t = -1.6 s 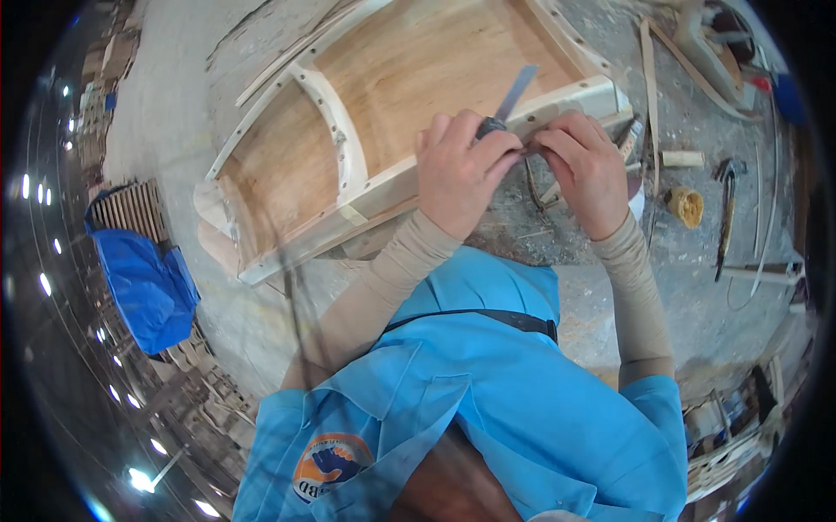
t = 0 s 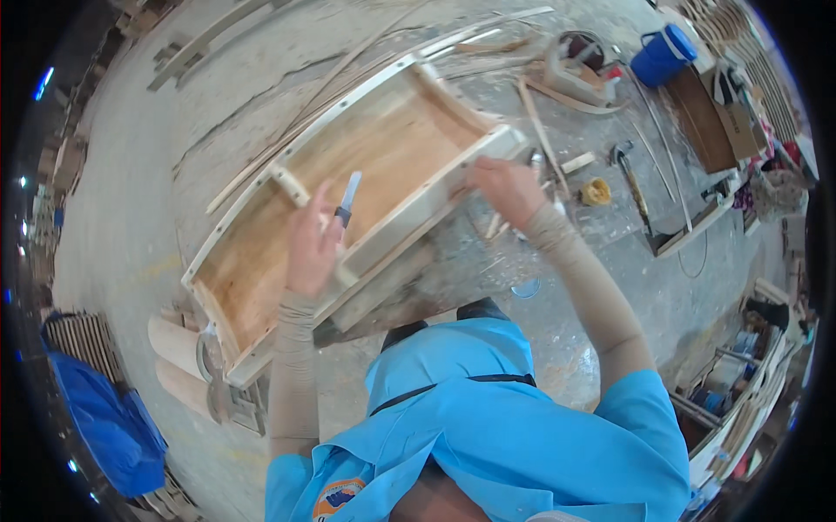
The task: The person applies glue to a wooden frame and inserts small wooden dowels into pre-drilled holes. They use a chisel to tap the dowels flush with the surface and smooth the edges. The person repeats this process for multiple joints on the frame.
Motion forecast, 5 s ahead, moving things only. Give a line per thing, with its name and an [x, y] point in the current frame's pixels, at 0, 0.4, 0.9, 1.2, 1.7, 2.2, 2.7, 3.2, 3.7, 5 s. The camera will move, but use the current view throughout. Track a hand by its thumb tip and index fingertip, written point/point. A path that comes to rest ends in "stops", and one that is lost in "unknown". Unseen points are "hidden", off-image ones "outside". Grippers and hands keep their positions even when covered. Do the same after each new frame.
chisel knife with taped handle: [345, 209] [336, 187] stops
claw hammer: [634, 187] [634, 187] [625, 188] [655, 170] [426, 302] [442, 270] [446, 266] [451, 253] [474, 240] [487, 237]
left hand: [335, 223]/[329, 191] [606, 192]/[614, 178] [632, 184]/[629, 177] [665, 170]/[664, 143] [444, 303]/[434, 297] [455, 267]/[438, 258] [458, 263]/[442, 252] [460, 257]/[440, 236] [476, 246]/[449, 208] [486, 244]/[465, 198]
right hand: [481, 187]/[477, 184] [446, 193]/[442, 187] [452, 188]/[446, 190] [461, 190]/[460, 187] [476, 175]/[472, 171] [474, 190]/[475, 183] [476, 183]/[474, 178] stops

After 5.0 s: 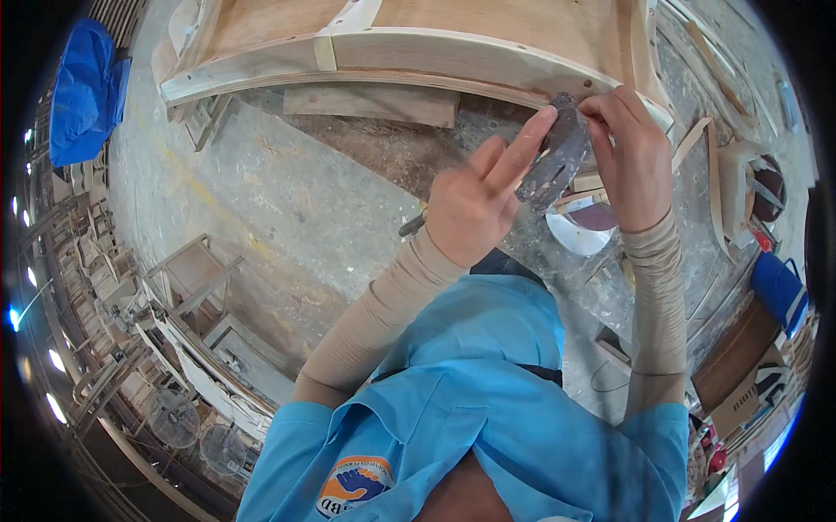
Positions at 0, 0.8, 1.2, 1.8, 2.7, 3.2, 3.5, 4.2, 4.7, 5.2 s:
claw hammer: [522, 174] [523, 159] [532, 162] [513, 169] [527, 197] [527, 189] [532, 186] [500, 171] [474, 169] [443, 204]
left hand: [513, 177]/[552, 109] [522, 167]/[554, 104] [524, 174]/[562, 106] [507, 175]/[542, 107] [525, 193]/[565, 143] [525, 194]/[560, 139] [521, 199]/[556, 145] [503, 176]/[532, 116] [477, 168]/[506, 107] [452, 204]/[469, 158]
right hand: [587, 118]/[590, 111] [590, 121]/[595, 105] [597, 123]/[598, 106] [613, 136]/[629, 78] [617, 147]/[621, 82] [615, 153]/[618, 90] [613, 153]/[617, 91] [605, 144]/[617, 84] [579, 121]/[604, 68] [569, 113]/[583, 68]

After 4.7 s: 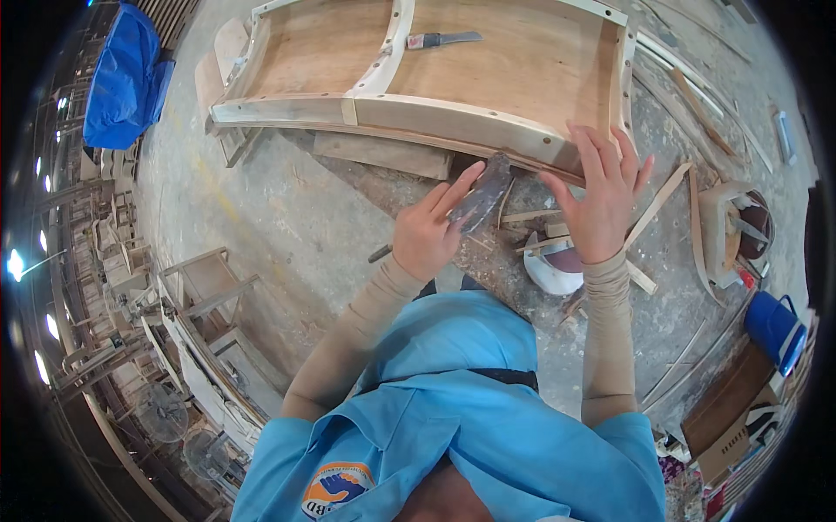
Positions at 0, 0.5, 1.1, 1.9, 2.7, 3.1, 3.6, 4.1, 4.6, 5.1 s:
claw hammer: [457, 213] [434, 241] [454, 219] stops
small white glue bottle: hidden hidden hidden hidden [238, 63] [238, 63] [238, 63] [238, 63] [250, 54] [211, 55]
left hand: [462, 212]/[481, 163] [442, 242]/[456, 204] [462, 214]/[470, 178] [402, 176]/[422, 155] [439, 141]/[460, 120] [461, 144]/[486, 126] [405, 116]/[421, 98] [241, 73]/[242, 61] [269, 63]/[269, 46] [234, 51]/[233, 43]
right hand: [552, 174]/[571, 126] [542, 167]/[552, 127] [520, 166]/[525, 158] [545, 229]/[549, 221] [535, 209]/[557, 170] [550, 209]/[561, 171] [556, 211]/[559, 171] [565, 215]/[574, 176] [536, 221]/[563, 175] [553, 218]/[574, 179]

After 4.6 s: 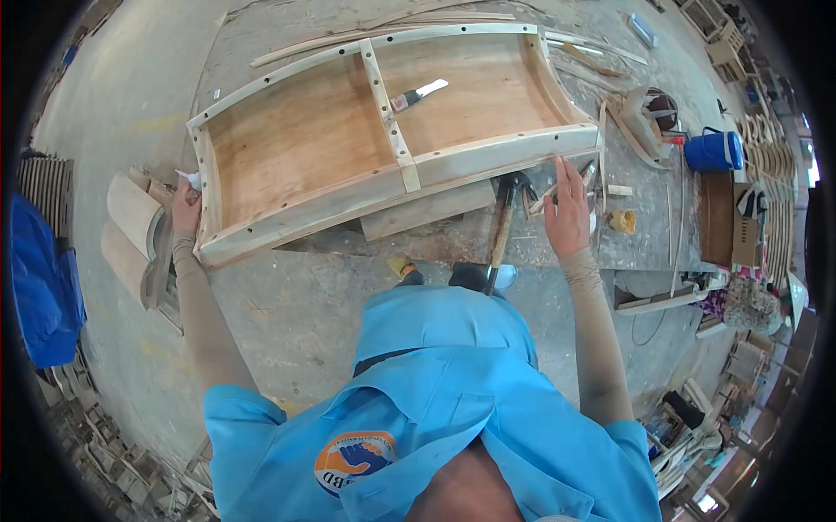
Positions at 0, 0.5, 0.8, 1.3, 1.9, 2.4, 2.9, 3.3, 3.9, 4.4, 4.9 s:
small white glue bottle: [192, 181] [164, 185] [242, 157] [473, 195] [519, 211] [523, 218] [517, 213] [517, 206] [522, 205] [526, 184] [534, 171]
left hand: [203, 190]/[194, 172] [171, 184]/[165, 176] [246, 167]/[236, 146] [459, 217]/[440, 181] [510, 230]/[492, 196] [513, 236]/[498, 202] [512, 233]/[497, 199] [518, 229]/[505, 195] [526, 225]/[512, 191] [529, 201]/[508, 178] [527, 191]/[511, 172]
right hand: [551, 200]/[561, 158] [562, 191]/[562, 158] [560, 188]/[558, 155] [564, 186]/[555, 158] [563, 170]/[559, 153] [549, 154]/[550, 125] [548, 155]/[539, 126] [550, 159]/[532, 134] [555, 159]/[536, 128] [568, 165]/[550, 124] [567, 168]/[547, 122]

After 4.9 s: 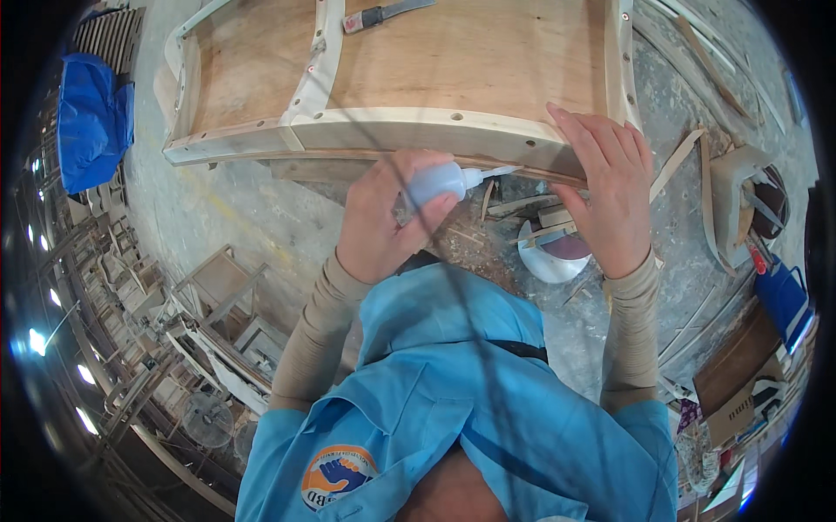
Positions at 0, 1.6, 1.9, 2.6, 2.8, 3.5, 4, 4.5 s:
claw hammer: [441, 217] [441, 217] [441, 217] [441, 217] [441, 217] [451, 198] [466, 190] [446, 211]
small white glue bottle: [439, 184] [424, 159] [439, 147] [316, 160] [388, 194] [678, 287] [668, 279] [668, 307]
left hand: [447, 198]/[442, 159] [433, 172]/[424, 148] [453, 164]/[441, 141] [283, 174]/[311, 156] [340, 202]/[383, 190] [450, 209]/[451, 199] [470, 218]/[469, 210] [372, 27]/[373, 13]
right hand: [567, 183]/[554, 105] [564, 175]/[556, 101] [561, 169]/[558, 102] [558, 169]/[566, 109] [502, 236]/[518, 176] [664, 290]/[677, 288] [656, 286]/[674, 284] [689, 314]/[717, 309]

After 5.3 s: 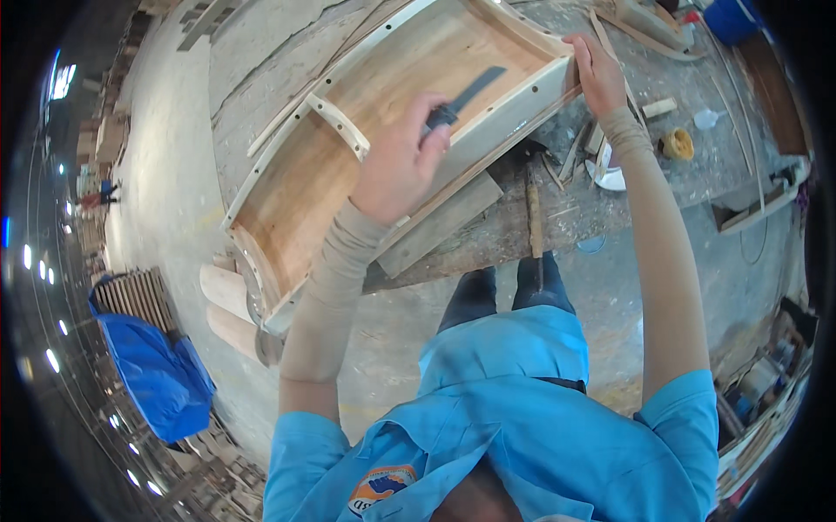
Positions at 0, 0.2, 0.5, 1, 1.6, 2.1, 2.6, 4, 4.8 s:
chisel knife with taped handle: [455, 106] [489, 129] [525, 116] [529, 116] [526, 118] [507, 132] [524, 110] [535, 111] [523, 121]
left hand: [444, 130]/[445, 100] [482, 146]/[496, 104] [495, 149]/[522, 113] [489, 147]/[523, 114] [478, 148]/[519, 117] [455, 160]/[499, 132] [482, 135]/[515, 108] [499, 132]/[530, 111] [480, 142]/[517, 119]

